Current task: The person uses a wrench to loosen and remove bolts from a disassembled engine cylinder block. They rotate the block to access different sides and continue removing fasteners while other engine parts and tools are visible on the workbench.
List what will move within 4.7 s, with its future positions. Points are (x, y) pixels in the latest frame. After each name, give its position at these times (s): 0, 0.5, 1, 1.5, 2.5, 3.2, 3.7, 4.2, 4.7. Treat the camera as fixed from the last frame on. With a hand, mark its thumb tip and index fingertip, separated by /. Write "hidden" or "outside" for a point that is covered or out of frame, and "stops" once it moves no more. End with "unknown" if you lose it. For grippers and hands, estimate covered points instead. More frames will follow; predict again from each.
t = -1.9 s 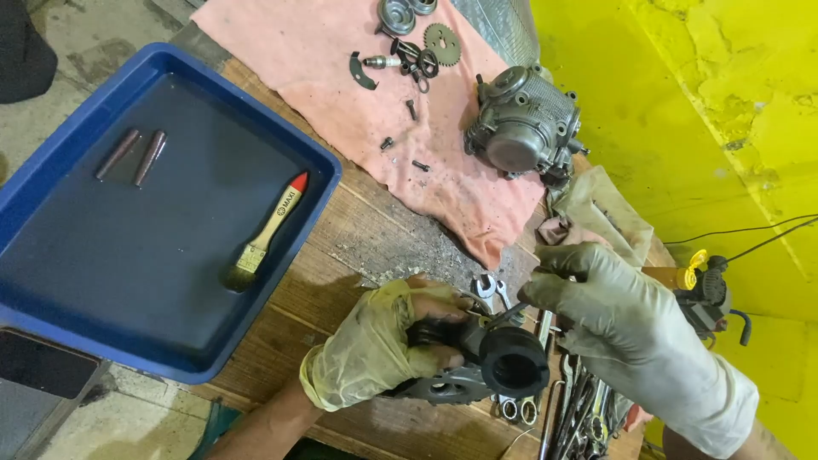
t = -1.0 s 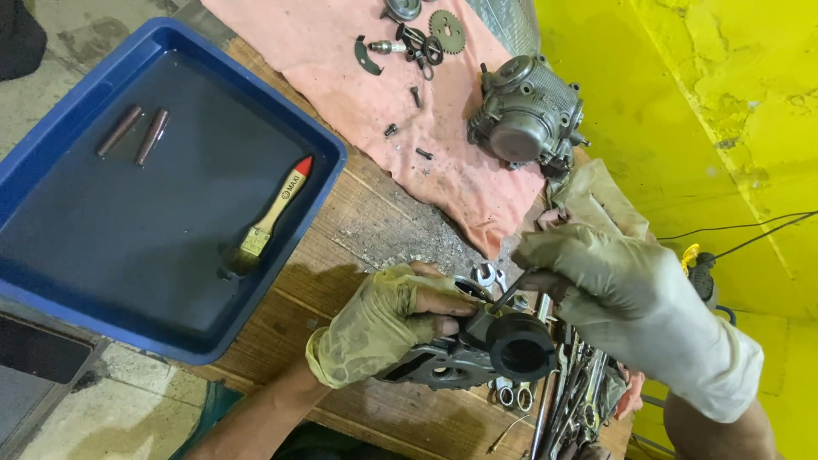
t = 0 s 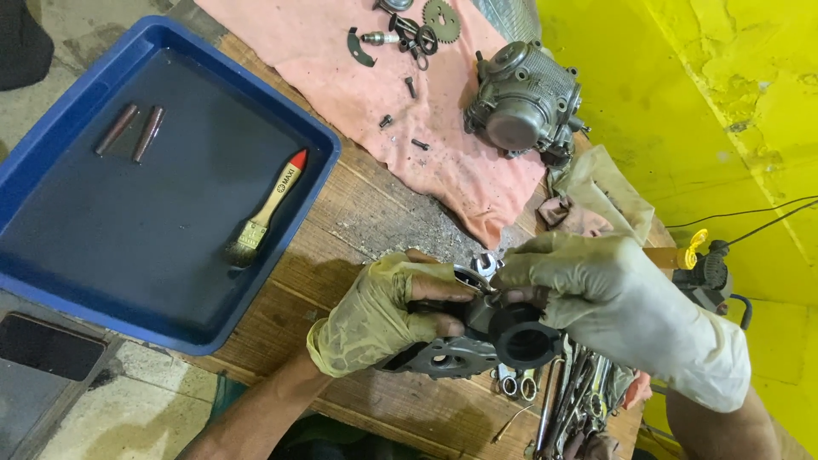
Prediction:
left hand: (464, 330)/(476, 297) (465, 332)/(473, 295) (464, 332)/(472, 292) (465, 332)/(471, 296) (477, 330)/(479, 286) (486, 342)/(478, 296) stops
right hand: (508, 298)/(494, 281) (509, 284)/(492, 289) (508, 288)/(500, 294) (500, 287)/(518, 301) (512, 288)/(500, 293) (500, 299)/(487, 285) (491, 294)/(494, 282) (497, 296)/(490, 283) (495, 292)/(488, 293)

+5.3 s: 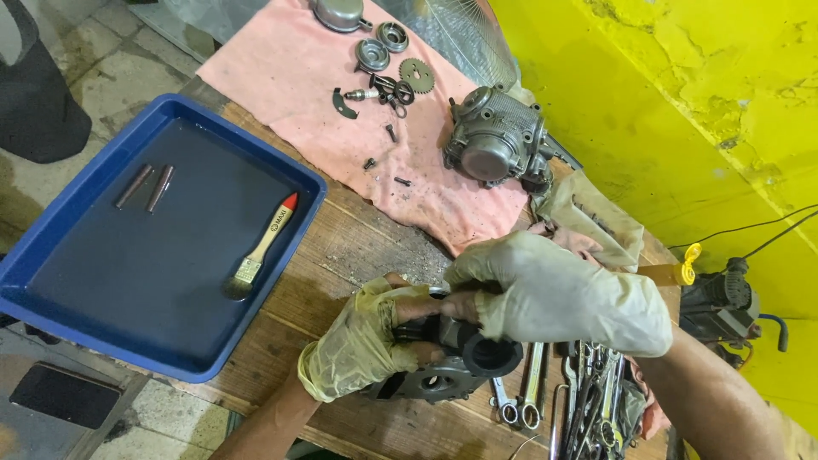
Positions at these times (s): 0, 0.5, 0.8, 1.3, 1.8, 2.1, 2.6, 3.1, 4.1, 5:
right hand: (443, 308)/(453, 297) (456, 308)/(449, 304) (452, 311)/(460, 299) (456, 305)/(451, 298) (438, 302)/(472, 303) (476, 298)/(468, 308) (438, 297)/(474, 296) (453, 309)/(451, 295) (462, 307)/(449, 307) (456, 303)/(469, 302)

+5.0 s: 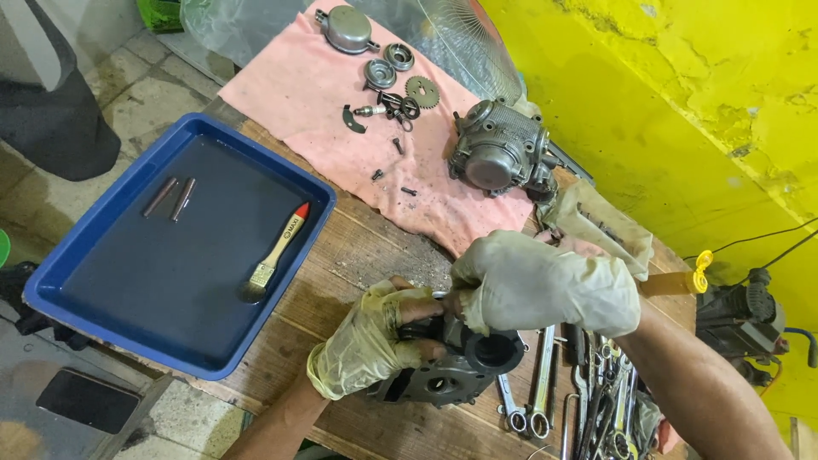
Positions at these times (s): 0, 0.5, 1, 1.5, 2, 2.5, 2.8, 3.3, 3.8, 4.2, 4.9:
engine cylinder head with black rubber intake: (444, 358) (445, 358) (459, 350) (475, 349) (480, 336) (488, 343) (512, 342) (507, 348) (498, 347) (491, 346) (484, 346)
left hand: (449, 353)/(454, 308) (449, 353)/(452, 306) (443, 354)/(422, 268) (447, 329)/(445, 275) (469, 269)/(469, 257) (511, 292)/(508, 282) (540, 286)/(515, 253) (515, 376)/(520, 312) (503, 375)/(513, 312) (494, 372)/(507, 301) (488, 375)/(498, 300)
right hand: (456, 303)/(470, 302) (452, 300)/(482, 297) (471, 298)/(468, 301) (503, 295)/(495, 302) (544, 303)/(545, 322) (552, 345)/(530, 354) (545, 358)/(531, 352) (574, 357)/(585, 329) (513, 355)/(541, 317) (526, 352)/(560, 318) (536, 349)/(546, 318)

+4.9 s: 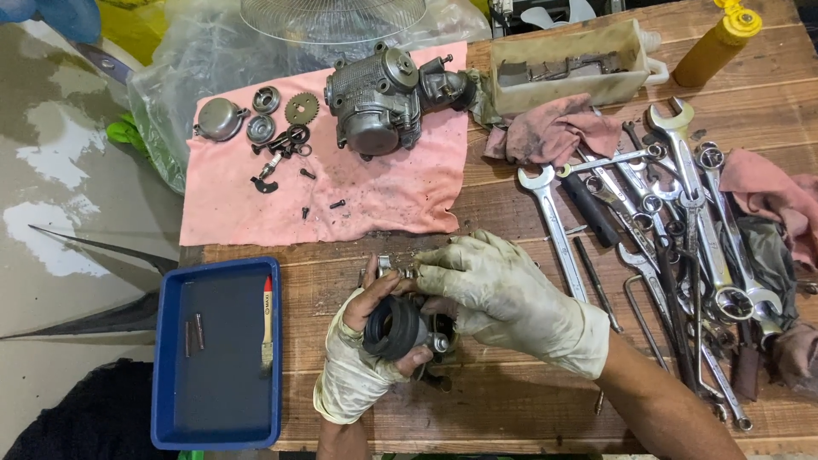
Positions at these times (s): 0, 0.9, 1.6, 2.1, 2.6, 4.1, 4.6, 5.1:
right hand: (432, 307)/(412, 277) (442, 313)/(416, 288) (431, 307)/(407, 281) (437, 302)/(414, 281) (458, 313)/(415, 289) (449, 308)/(411, 281) (438, 310)/(412, 290) (434, 307)/(414, 282)

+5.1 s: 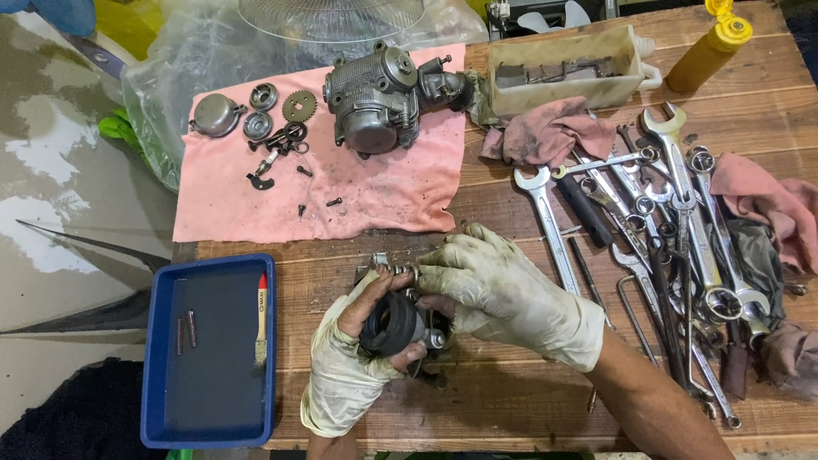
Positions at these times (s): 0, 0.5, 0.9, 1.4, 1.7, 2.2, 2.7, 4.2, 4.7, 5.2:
engine cylinder head with black rubber intake: (400, 321) (400, 320) (400, 321) (403, 317) (406, 314) (410, 312) (380, 319) (370, 317) (370, 318) (384, 317)
small combination wrench: hidden hidden hidden (484, 244) (484, 244) (497, 252) (466, 260) (388, 329) (385, 313) (351, 308)
left hand: (421, 342)/(391, 273) (422, 342)/(391, 272) (421, 341)/(389, 271) (419, 338)/(358, 271) (430, 326)/(362, 280) (428, 323)/(384, 275) (393, 344)/(373, 279) (389, 349)/(360, 283) (389, 350)/(365, 283) (407, 352)/(388, 282)
right hand: (432, 302)/(412, 277) (439, 298)/(414, 273) (432, 302)/(410, 281) (481, 253)/(476, 195) (482, 250)/(483, 228) (523, 262)/(510, 263) (532, 290)/(485, 230) (443, 336)/(428, 345) (518, 291)/(439, 292) (495, 290)/(421, 286)

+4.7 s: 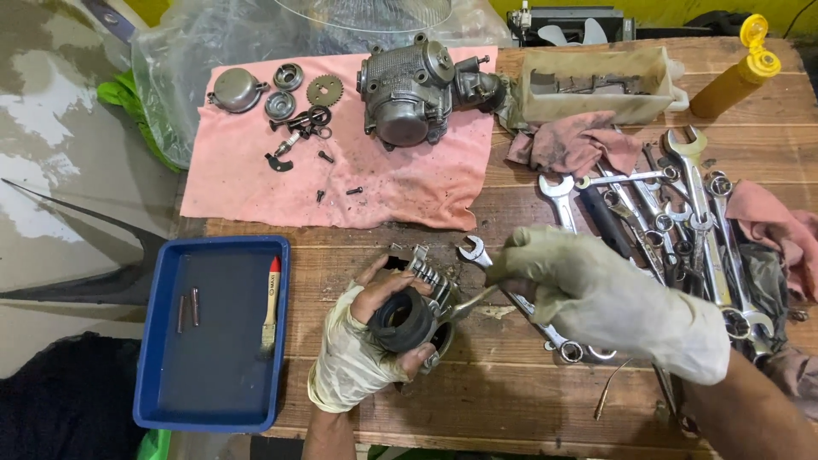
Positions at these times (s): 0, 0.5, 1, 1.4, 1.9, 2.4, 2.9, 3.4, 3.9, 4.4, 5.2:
small combination wrench: (477, 300) (453, 292) (460, 300) (469, 315) (466, 293) (443, 288) (452, 316) (469, 288) (450, 280) (440, 287) (469, 291)
left hand: (428, 342)/(410, 273) (434, 348)/(419, 276) (425, 357)/(419, 274) (428, 351)/(417, 270) (429, 342)/(410, 276) (428, 344)/(407, 275) (413, 311)/(419, 290) (430, 346)/(413, 271) (425, 348)/(407, 275) (425, 347)/(407, 278) (420, 355)/(410, 271)
right hand: (563, 294)/(485, 289) (545, 290)/(470, 281) (488, 308)/(476, 316) (494, 338)/(484, 352) (543, 275)/(497, 287) (470, 273)/(443, 269) (491, 348)/(469, 367) (551, 300)/(475, 286) (511, 270)/(471, 277) (479, 259)/(458, 278) (559, 307)/(476, 289)

